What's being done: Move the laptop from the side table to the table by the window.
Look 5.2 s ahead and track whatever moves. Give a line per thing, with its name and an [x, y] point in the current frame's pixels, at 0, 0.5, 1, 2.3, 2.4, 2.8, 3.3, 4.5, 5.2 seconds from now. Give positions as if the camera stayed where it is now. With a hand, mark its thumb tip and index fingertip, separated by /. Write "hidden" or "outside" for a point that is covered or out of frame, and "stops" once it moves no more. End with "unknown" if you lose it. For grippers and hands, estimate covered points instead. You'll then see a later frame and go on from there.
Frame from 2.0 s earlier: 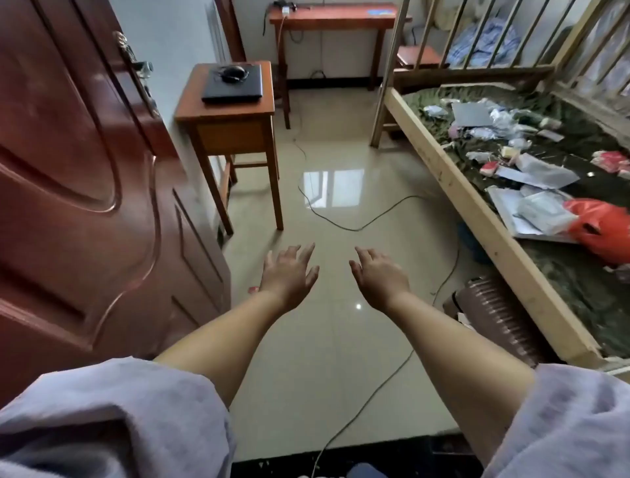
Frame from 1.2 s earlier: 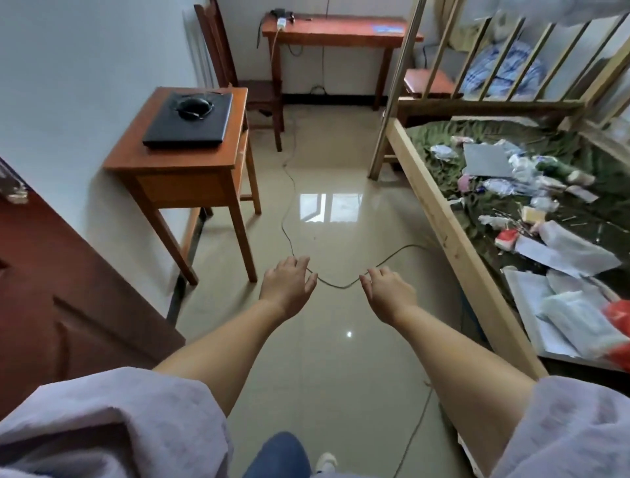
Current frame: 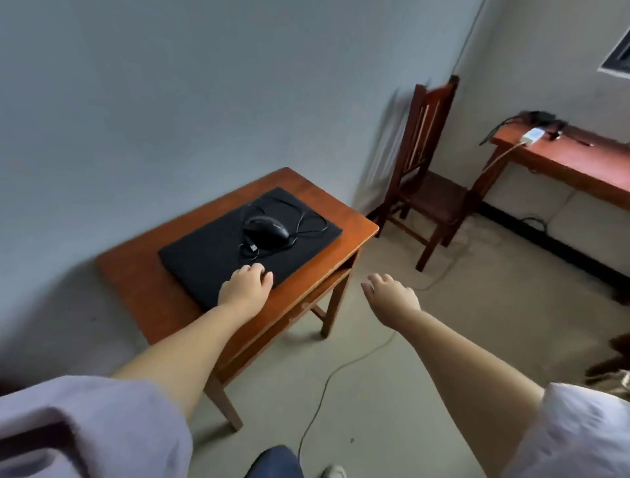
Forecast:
black laptop: [250, 246] [250, 246] [258, 257] [489, 254] [516, 259] [574, 245] [616, 206] outside outside
left hand: [269, 271]/[262, 273] [194, 263]/[173, 267] [172, 262]/[171, 288] [446, 194]/[426, 209] [472, 199]/[452, 213] [535, 188]/[511, 197] [587, 157]/[564, 169] [609, 149]/[591, 157] [607, 150]/[588, 156]
right hand: [366, 284]/[369, 280] [311, 214]/[315, 218] [299, 202]/[312, 209] [585, 257]/[580, 282] [619, 265]/[613, 291] outside outside outside outside

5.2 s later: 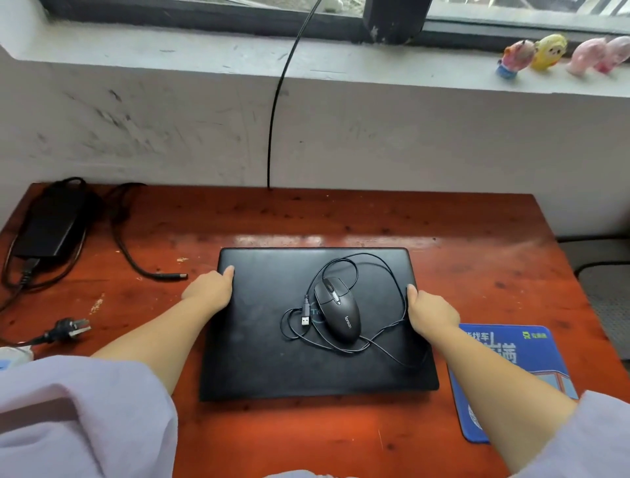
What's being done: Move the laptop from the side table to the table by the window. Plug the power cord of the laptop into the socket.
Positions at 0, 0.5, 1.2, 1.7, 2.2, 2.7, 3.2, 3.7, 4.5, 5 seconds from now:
black laptop: [317, 321] [321, 324] [310, 319] [314, 322] [322, 315] [327, 321] [339, 325] [319, 314] stops
black power cord with mains plug: [67, 330] [67, 330] [67, 330] [67, 330] [67, 330] [67, 330] [67, 330] [67, 330] [1, 341] outside
black charger cable with barrel connector: [168, 277] [168, 277] [175, 277] [194, 261] [209, 240] [213, 250] [217, 261] hidden hidden hidden
left hand: [228, 266]/[212, 283] [211, 301]/[208, 300] [167, 285]/[165, 276] [189, 261]/[195, 263] [204, 238]/[212, 239] [213, 246]/[218, 246] [213, 257]/[214, 253] [140, 312]/[140, 308] [13, 392]/outside [10, 393]/outside
right hand: [417, 290]/[418, 292] [387, 247]/[387, 237] [225, 244]/[241, 249] [219, 235]/[235, 255] [236, 209]/[247, 228] [230, 219]/[239, 241] [236, 239]/[246, 249] [164, 264]/[167, 263] outside outside

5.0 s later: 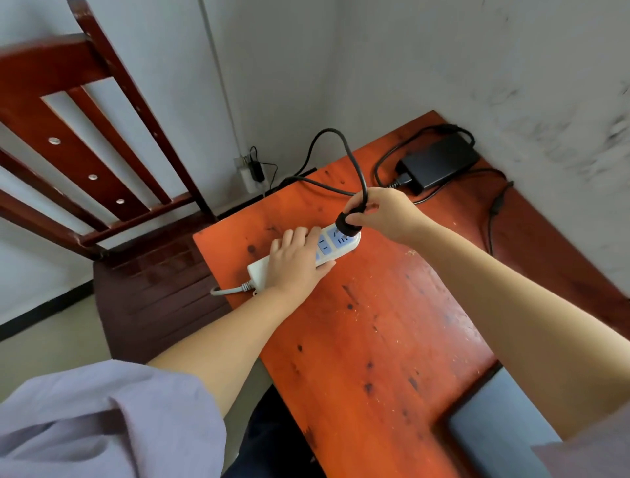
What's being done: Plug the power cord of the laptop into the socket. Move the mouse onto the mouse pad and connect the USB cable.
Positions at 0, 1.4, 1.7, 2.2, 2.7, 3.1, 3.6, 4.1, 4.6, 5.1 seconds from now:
black power cord with mains plug: [348, 223] [344, 228] [339, 233] [341, 233] [341, 233] hidden hidden hidden hidden hidden
left hand: [331, 256]/[315, 224] [330, 256]/[314, 224] [331, 256]/[315, 224] [326, 260]/[319, 235] [529, 381]/[519, 367] outside/[598, 458] outside outside outside outside
right hand: [351, 214]/[346, 210] [342, 218]/[345, 213] [340, 227]/[344, 220] [375, 247]/[376, 215] [600, 435]/[584, 412] outside outside outside outside outside

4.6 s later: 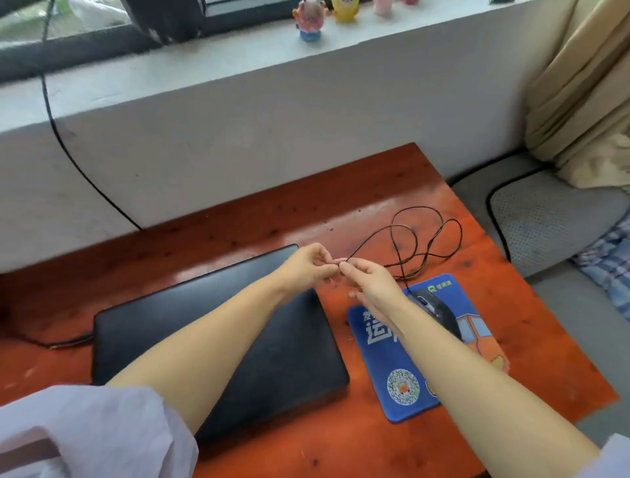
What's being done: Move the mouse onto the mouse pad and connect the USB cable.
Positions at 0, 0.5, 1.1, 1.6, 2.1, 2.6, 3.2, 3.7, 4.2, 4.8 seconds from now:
black laptop: [226, 345] [226, 345] [230, 353] [224, 361] [222, 363] [219, 362] [220, 363] [219, 367] [219, 367] [221, 358]
left hand: [337, 267]/[332, 266] [302, 239]/[285, 247] [290, 231]/[284, 246] [283, 230]/[270, 243] [279, 229]/[270, 241] [269, 220]/[259, 235] [270, 219]/[259, 235] [270, 223]/[261, 237] [274, 224]/[266, 238] [283, 234]/[275, 246]
right hand: [339, 266]/[330, 269] [341, 256]/[340, 257] [336, 247]/[330, 244] unknown

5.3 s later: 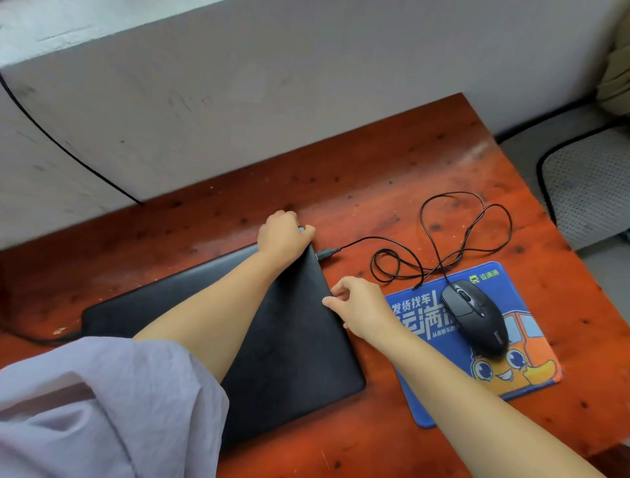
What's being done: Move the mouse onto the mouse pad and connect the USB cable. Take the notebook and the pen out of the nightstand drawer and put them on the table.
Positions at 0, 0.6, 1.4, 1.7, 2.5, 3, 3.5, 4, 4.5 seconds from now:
black laptop: [236, 340] [216, 350] [216, 350] [216, 350] hidden hidden hidden hidden hidden
left hand: [306, 226]/[296, 233] [261, 270]/[258, 253] outside outside outside outside outside outside outside
right hand: [322, 296]/[329, 293] [349, 300]/[351, 296] outside outside outside outside outside outside outside

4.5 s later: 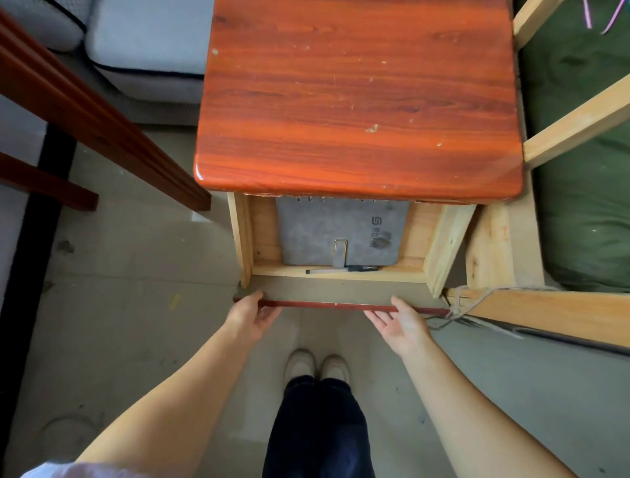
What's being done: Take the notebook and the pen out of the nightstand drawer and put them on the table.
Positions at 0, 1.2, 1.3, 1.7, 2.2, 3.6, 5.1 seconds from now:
wooden nightstand drawer: [340, 264] [348, 269] [348, 269] [348, 269] [340, 269] [351, 213] hidden
gray ring-bound notebook: [341, 232] [345, 251] [344, 260] [322, 359] [295, 342] [269, 276] outside
black pen: [345, 269] [423, 282] [446, 300] [444, 367] [370, 339] [439, 221] outside
left hand: [264, 294]/[268, 293] [315, 239]/[312, 229] [315, 249]/[317, 243] [287, 359]/[276, 363] [297, 346]/[297, 341] [243, 278]/[234, 286] unknown
right hand: [389, 298]/[385, 302] [432, 257]/[413, 257] [453, 262]/[431, 257] [434, 344]/[418, 343] [379, 340]/[387, 318] [444, 209]/[401, 205] unknown

